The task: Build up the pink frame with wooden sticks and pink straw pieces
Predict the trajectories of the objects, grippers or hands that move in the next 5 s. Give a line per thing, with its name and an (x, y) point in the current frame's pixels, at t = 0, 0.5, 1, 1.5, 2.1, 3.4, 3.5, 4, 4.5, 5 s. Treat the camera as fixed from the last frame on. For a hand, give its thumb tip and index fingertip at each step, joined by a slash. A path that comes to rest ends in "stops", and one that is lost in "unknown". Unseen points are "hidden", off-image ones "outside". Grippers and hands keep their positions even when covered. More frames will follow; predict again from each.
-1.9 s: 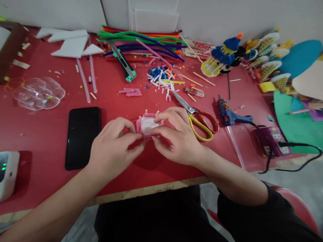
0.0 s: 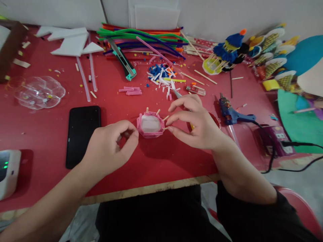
left hand: (135, 134)/(134, 139) (143, 132)/(138, 144) (144, 133)/(140, 141) (144, 132)/(140, 141) (140, 135)/(140, 134) (141, 135)/(135, 110) (137, 133)/(133, 111) (130, 129)/(130, 114) (132, 129)/(131, 117) (132, 136)/(129, 112)
right hand: (170, 127)/(169, 128) (164, 130)/(166, 133) (162, 131)/(166, 133) (162, 132)/(166, 133) (167, 133)/(161, 132) (167, 132)/(162, 123) (165, 133)/(161, 127) (158, 143)/(160, 141) (157, 143)/(157, 140) (150, 138)/(151, 140)

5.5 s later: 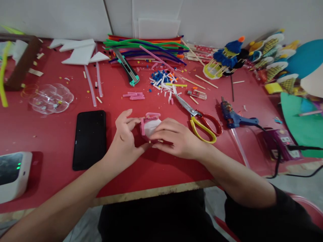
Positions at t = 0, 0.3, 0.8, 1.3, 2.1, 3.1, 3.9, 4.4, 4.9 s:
pink straw frame with white base: (152, 127) (151, 128) (154, 128) (153, 130) (151, 131) (153, 121) (153, 121) (149, 121) (147, 121)
left hand: (150, 142)/(137, 114) (148, 141)/(140, 121) (155, 150)/(145, 120) (153, 145)/(144, 121) (155, 148)/(141, 117) (146, 142)/(136, 123) (142, 133)/(146, 132) (144, 136)/(146, 133) (145, 137)/(147, 135)
right hand: (154, 145)/(152, 143) (160, 145)/(157, 138) (158, 145)/(154, 143) (166, 146)/(159, 145) (162, 143)/(160, 145) (157, 134)/(156, 136) (156, 134)/(153, 135) (157, 132)/(157, 135) (157, 133)/(152, 133)

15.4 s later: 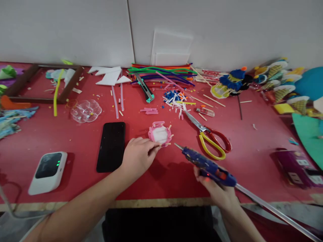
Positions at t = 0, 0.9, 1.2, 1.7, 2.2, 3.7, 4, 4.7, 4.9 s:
blue hot glue gun: hidden (193, 168) (192, 167) (192, 167) (191, 167) (203, 163) stops

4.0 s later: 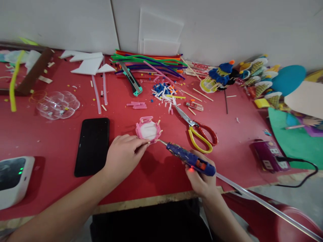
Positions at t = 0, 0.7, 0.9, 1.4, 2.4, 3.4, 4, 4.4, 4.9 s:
blue hot glue gun: (192, 160) (191, 161) (190, 161) (190, 161) (190, 162) hidden (227, 126) stops

